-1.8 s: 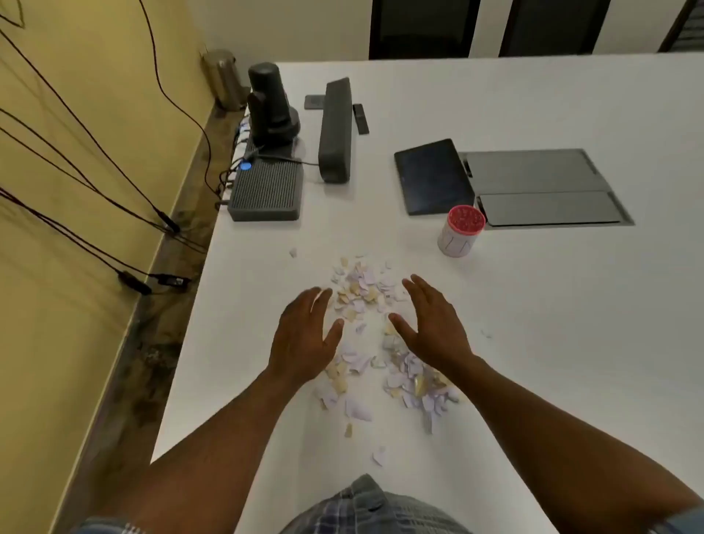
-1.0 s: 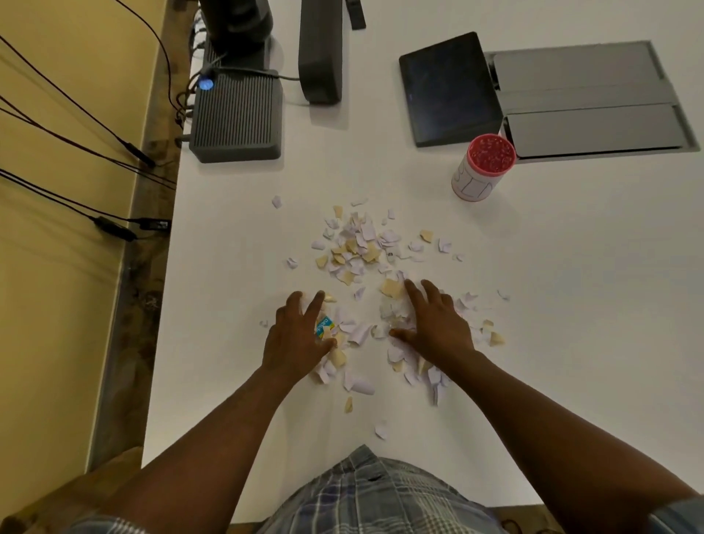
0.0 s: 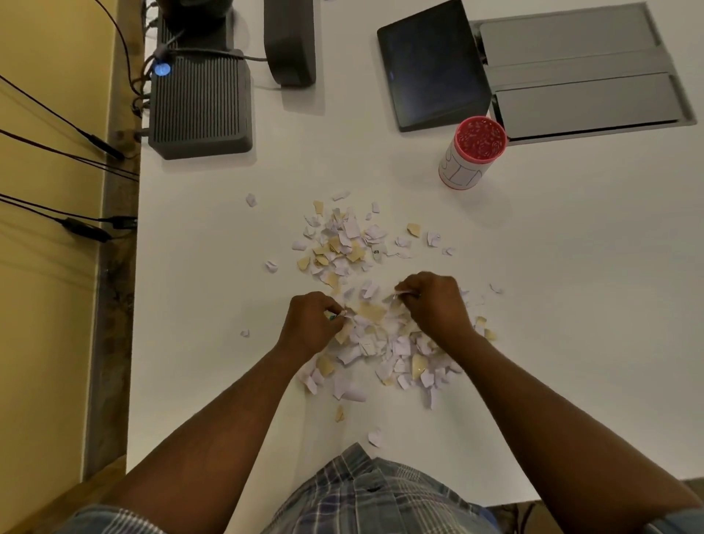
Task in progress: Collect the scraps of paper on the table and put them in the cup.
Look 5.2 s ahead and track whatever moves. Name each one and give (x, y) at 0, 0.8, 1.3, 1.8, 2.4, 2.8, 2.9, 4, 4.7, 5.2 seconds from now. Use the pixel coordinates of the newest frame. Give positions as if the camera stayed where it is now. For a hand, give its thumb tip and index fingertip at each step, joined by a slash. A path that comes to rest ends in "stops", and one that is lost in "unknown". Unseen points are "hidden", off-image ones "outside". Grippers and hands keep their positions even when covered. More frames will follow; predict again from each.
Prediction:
bunch of white paper scraps: (400, 293) (468, 131) (487, 148) hidden hidden hidden hidden hidden hidden hidden
bunch of white, yellow and teal paper scraps: (344, 317) (362, 299) (418, 202) (481, 125) (483, 140) (484, 150) (484, 150) hidden hidden hidden
bunch of paper scraps: hidden hidden hidden hidden (394, 260) (465, 206) (484, 186) (473, 150) stops
bunch of paper scraps: hidden hidden hidden hidden hidden hidden hidden hidden (359, 280) (376, 291)
left hand: (345, 318)/(337, 313) (369, 293)/(362, 289) (430, 193)/(417, 188) (490, 113)/(478, 110) (492, 143)/(486, 121) (493, 119)/(492, 108) (465, 111)/(464, 107) (346, 267)/(321, 221) (352, 293)/(346, 257) (346, 299)/(353, 301)
right hand: (403, 291)/(398, 286) (467, 141)/(476, 133) (448, 216)/(453, 203) (335, 279)/(336, 235) (406, 272)/(397, 269) (466, 216)/(463, 209) (482, 191)/(481, 181) (426, 225)/(445, 201) (360, 308)/(353, 276) (389, 291)/(385, 294)

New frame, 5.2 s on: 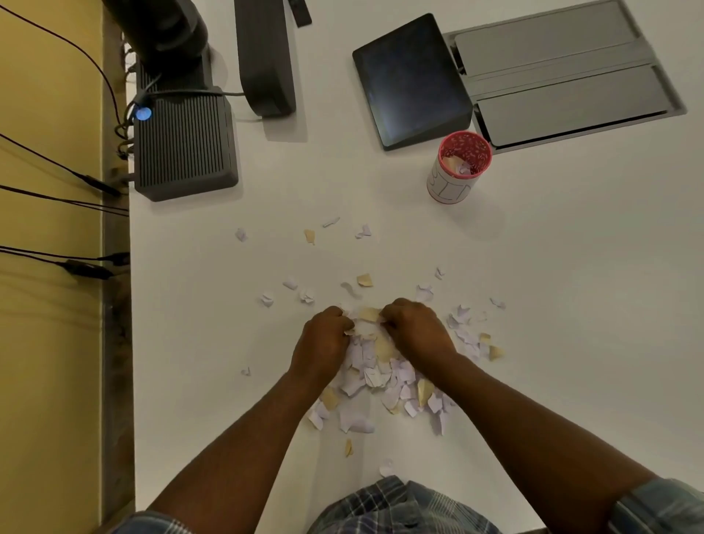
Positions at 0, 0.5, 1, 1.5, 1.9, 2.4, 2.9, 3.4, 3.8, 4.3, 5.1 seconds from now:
bunch of paper scraps: (374, 317) (460, 164) (463, 161) (466, 159) hidden hidden hidden hidden hidden hidden hidden
bunch of paper scraps: (352, 328) (345, 318) (349, 307) (417, 208) (476, 118) (476, 139) (477, 160) hidden hidden hidden hidden
bunch of paper scraps: hidden hidden hidden hidden hidden (417, 350) (455, 272) (473, 136) (450, 158) hidden hidden
bunch of paper scraps: hidden hidden hidden hidden hidden hidden hidden (379, 351) (373, 349) (371, 347) (371, 282)
left hand: (344, 328)/(351, 329) (345, 321)/(347, 313) (349, 312)/(353, 302) (414, 208)/(420, 195) (468, 126)/(469, 120) (467, 172)/(468, 153) (404, 256)/(402, 237) (389, 387)/(388, 338) (361, 349)/(374, 337) (366, 342)/(374, 333) (384, 287)/(386, 278)
right hand: (386, 317)/(383, 320) (461, 168)/(469, 174) (455, 170)/(465, 151) (472, 219)/(478, 210) (425, 360)/(456, 301) (442, 369)/(431, 354) (462, 277)/(460, 271) (478, 134)/(481, 132) (453, 166)/(466, 148) (453, 169)/(461, 150) (401, 337)/(421, 293)

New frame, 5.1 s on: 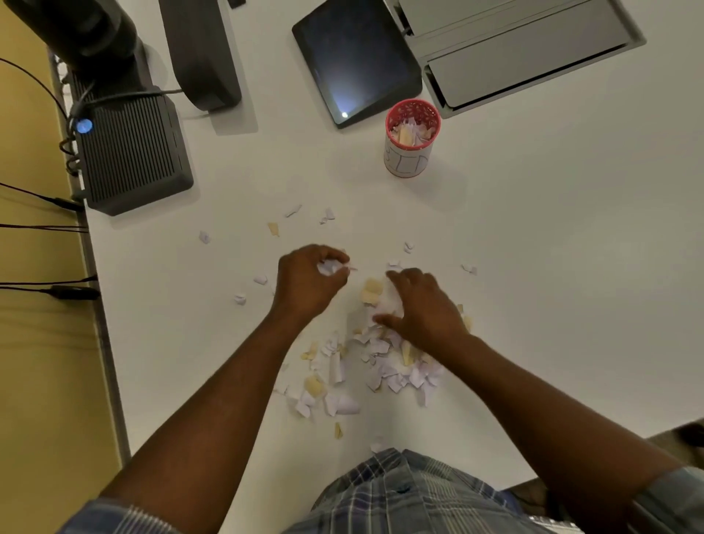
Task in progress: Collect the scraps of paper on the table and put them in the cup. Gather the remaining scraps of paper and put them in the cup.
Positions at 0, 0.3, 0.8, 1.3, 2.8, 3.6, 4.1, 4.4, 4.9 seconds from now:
bunch of paper scraps: (333, 266) (362, 178) (418, 119) hidden hidden hidden hidden hidden hidden
bunch of paper scraps: hidden (369, 297) (367, 315) (371, 319) (397, 121) (406, 140) hidden hidden hidden
left hand: (347, 270)/(347, 261) (377, 184)/(376, 173) (418, 108)/(417, 97) (426, 122)/(423, 122) (305, 327)/(288, 300) (312, 425)/(266, 386) (316, 461)/(274, 418) (314, 453)/(254, 410) (355, 419)/(294, 378)
right hand: (373, 317)/(389, 270) (367, 349)/(360, 296) (381, 330)/(377, 330) (386, 322)/(380, 326) (400, 134)/(410, 112) (379, 438)/(377, 413) (386, 415)/(377, 407) (418, 401)/(462, 339) (387, 401)/(402, 333)

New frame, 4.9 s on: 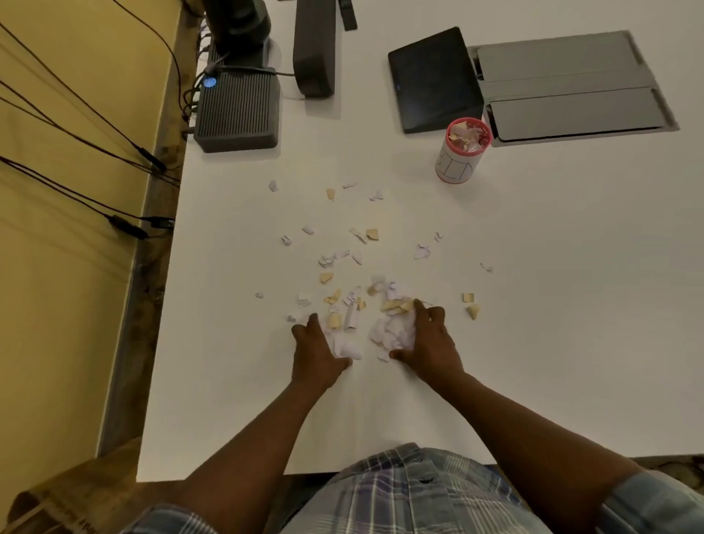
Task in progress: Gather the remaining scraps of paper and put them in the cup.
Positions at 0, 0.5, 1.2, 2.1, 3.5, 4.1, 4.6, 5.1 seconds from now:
bunch of paper scraps: hidden (391, 296) (385, 291) (444, 209) (466, 136) hidden hidden hidden
bunch of paper scraps: hidden (365, 307) (375, 301) (359, 264) (393, 223) (477, 138) stops
left hand: (356, 361)/(314, 314) (343, 338)/(323, 309) (388, 317)/(379, 288) (353, 263)/(355, 256) (394, 222)/(394, 215) (480, 132)/(473, 120) unknown
right hand: (388, 355)/(416, 302) (442, 309)/(459, 283) (388, 316)/(383, 284) (450, 203)/(444, 200) (484, 135)/(483, 137) (441, 270)/(465, 243) (435, 274)/(466, 245) (436, 273)/(466, 245)

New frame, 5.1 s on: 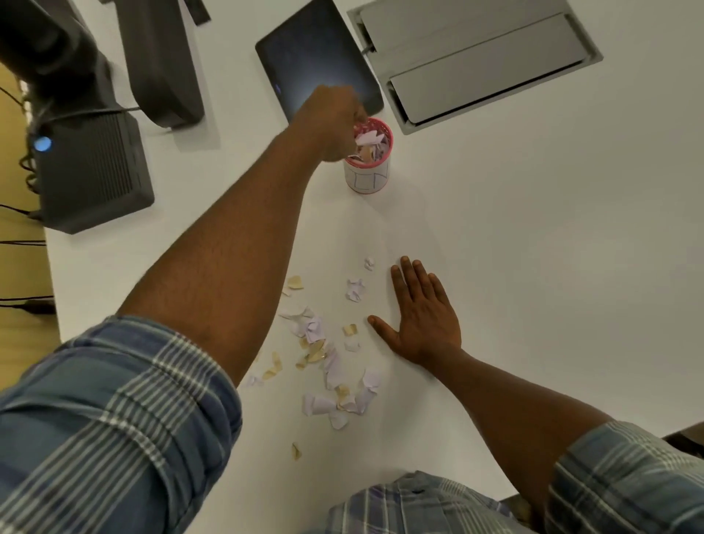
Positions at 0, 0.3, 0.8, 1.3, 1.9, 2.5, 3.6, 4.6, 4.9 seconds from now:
bunch of paper scraps: hidden hidden hidden hidden hidden hidden (307, 369) (319, 358) (347, 362)
bunch of paper scraps: hidden hidden hidden hidden hidden hidden (290, 366) (308, 371) (297, 372)
left hand: (358, 144)/(362, 121) (270, 227)/(269, 208) (214, 295)/(156, 281) (255, 265)/(224, 219) (314, 352)/(307, 304) (234, 320)/(199, 292) (316, 392)/(260, 343) (306, 365)/(305, 374) (291, 375)/(293, 367)
right hand: (374, 312)/(400, 266) (374, 308)/(399, 258) (322, 313)/(337, 260) (327, 396)/(303, 346) (321, 297)/(325, 247) (310, 417)/(291, 366) (309, 379)/(309, 323) (331, 372)/(324, 358) (364, 353)/(355, 354)

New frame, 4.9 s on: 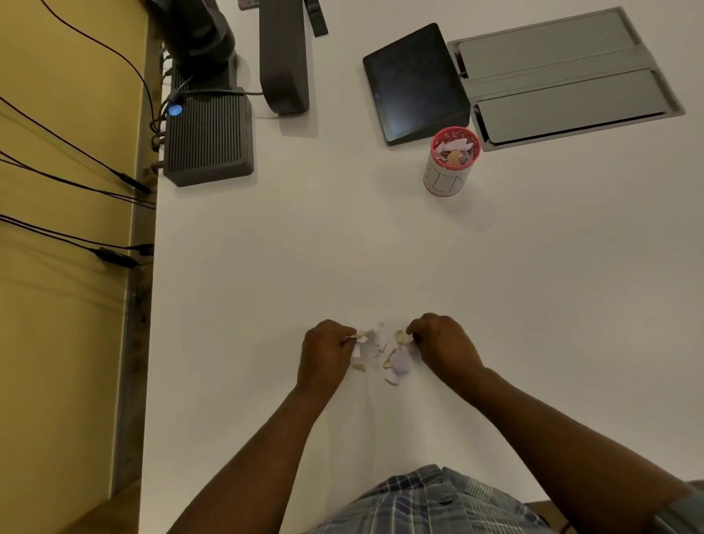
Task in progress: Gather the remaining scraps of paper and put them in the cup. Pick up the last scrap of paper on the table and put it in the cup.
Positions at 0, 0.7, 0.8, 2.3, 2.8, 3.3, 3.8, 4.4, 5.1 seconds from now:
bunch of paper scraps: (404, 338) (455, 139) (451, 138) (462, 147) hidden hidden hidden hidden hidden
bunch of paper scraps: (357, 338) (345, 308) (345, 307) (440, 143) (459, 151) hidden hidden hidden hidden
bunch of paper scraps: (394, 363) (394, 363) (394, 363) (387, 342) (369, 336) (423, 315) (470, 138) (460, 143) (447, 148)
left hand: (352, 339)/(354, 333) (339, 308)/(339, 300) (340, 310)/(339, 302) (438, 146)/(431, 141) (459, 151)/(449, 142) (469, 149)/(464, 146) (387, 189)/(391, 178) (342, 334)/(332, 309) (355, 369)/(354, 341)
right hand: (420, 334)/(411, 335) (461, 139)/(466, 140) (450, 146)/(462, 134) (382, 388)/(381, 314) (387, 360)/(380, 353) (422, 310)/(419, 309) (466, 137)/(466, 137) (448, 155)/(453, 146) (421, 191)/(423, 179)

